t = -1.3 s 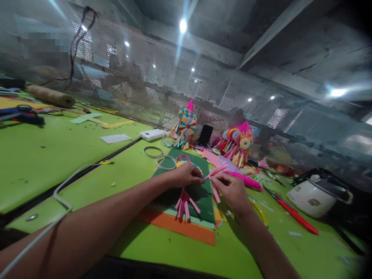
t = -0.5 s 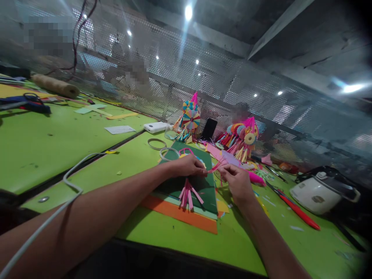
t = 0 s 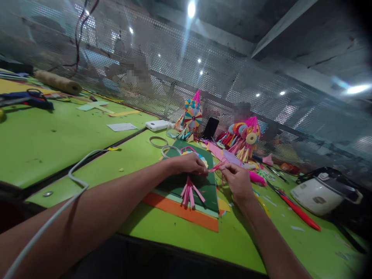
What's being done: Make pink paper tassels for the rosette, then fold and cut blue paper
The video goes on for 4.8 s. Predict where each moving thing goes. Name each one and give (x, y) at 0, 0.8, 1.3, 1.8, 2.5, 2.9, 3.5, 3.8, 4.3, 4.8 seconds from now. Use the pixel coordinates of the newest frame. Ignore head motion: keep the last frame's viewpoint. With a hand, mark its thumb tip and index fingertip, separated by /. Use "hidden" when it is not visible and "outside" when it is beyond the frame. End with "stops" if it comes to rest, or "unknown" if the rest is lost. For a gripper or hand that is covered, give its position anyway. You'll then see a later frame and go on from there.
multicolored paper rosette with pink tassels: (196, 160) (197, 160) (197, 160) (197, 160) (196, 163) (196, 163) (196, 166) (203, 153) (213, 130) (219, 125)
left hand: (209, 174)/(207, 176) (208, 174)/(205, 176) (207, 174)/(205, 176) (207, 172)/(204, 175) (187, 156)/(189, 154) (188, 160)/(187, 156) (187, 158)/(189, 156) (193, 140)/(194, 138) (203, 137)/(217, 152) (206, 139)/(220, 155)
right hand: (220, 167)/(220, 172) (222, 167)/(221, 171) (222, 168)/(222, 172) (222, 167)/(222, 172) (219, 175)/(221, 181) (220, 184)/(224, 196) (202, 164)/(208, 167) (213, 152)/(214, 151) (230, 130)/(231, 128) (236, 122)/(236, 121)

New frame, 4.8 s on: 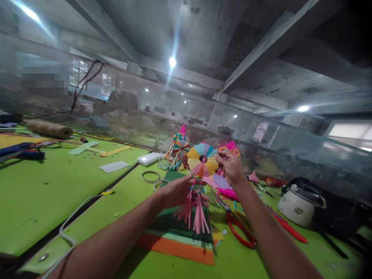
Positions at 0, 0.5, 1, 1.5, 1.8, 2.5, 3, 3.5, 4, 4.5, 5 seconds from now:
multicolored paper rosette with pink tassels: (203, 160) (205, 162) (204, 167) (210, 172) (209, 173) (202, 176) (197, 168) (191, 165) (195, 176) (194, 178) (195, 182)
left hand: (194, 174)/(208, 185) (197, 176)/(211, 191) (201, 184)/(207, 198) (210, 227)/(210, 223) (210, 230)/(199, 244) (199, 177)/(200, 183) (195, 174)/(195, 175) (190, 168)/(190, 169) (194, 179)/(191, 183) (191, 183)/(185, 189) (189, 186)/(185, 191)
right hand: (215, 156)/(216, 154) (217, 158)/(218, 156) (215, 163)/(216, 161) (219, 170)/(221, 168) (219, 170)/(220, 168) (214, 171)/(214, 169) (203, 176)/(197, 173) (183, 198)/(175, 200) (209, 159)/(204, 167) (199, 155)/(204, 165) (201, 161)/(202, 166)

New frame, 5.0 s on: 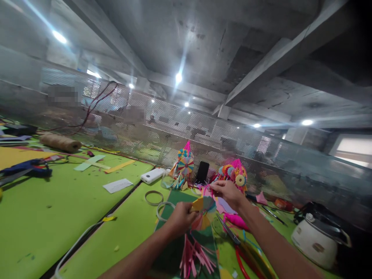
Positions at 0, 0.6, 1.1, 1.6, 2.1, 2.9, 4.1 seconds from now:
right hand: (210, 187)/(211, 192) (213, 178)/(215, 181) (221, 161)/(219, 159) (210, 191)/(207, 188) (218, 197)/(216, 200) (223, 197)/(220, 199) (238, 168)/(240, 171)

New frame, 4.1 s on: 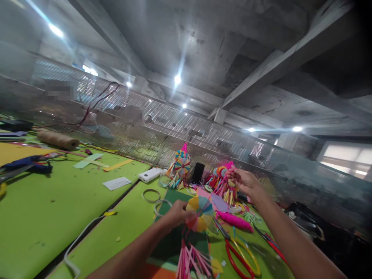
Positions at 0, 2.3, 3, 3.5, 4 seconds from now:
multicolored paper rosette with pink tassels: (199, 213) (188, 173) stops
white tape ring: (163, 208) (163, 208) (163, 208) (177, 203) (157, 193)
left hand: (195, 213)/(192, 217) (191, 277)/outside (179, 183)/(175, 190) (176, 213)/(175, 215) (159, 198)/(156, 199)
right hand: (230, 169)/(232, 172) (205, 194)/(204, 202) (224, 211)/(222, 221) (227, 212)/(226, 224) (223, 213)/(222, 223)

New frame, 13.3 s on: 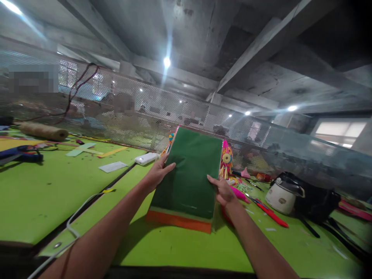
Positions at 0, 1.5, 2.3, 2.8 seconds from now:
stack of colored paper with green top sheet: (188, 177) (195, 177) (197, 176) (197, 174)
left hand: (177, 164)/(177, 155) (181, 172)/(181, 173) (181, 171)/(182, 170) (183, 184)/(184, 181)
right hand: (208, 177)/(205, 172) (213, 183)/(207, 180) (211, 182)/(208, 178) (210, 190)/(207, 183)

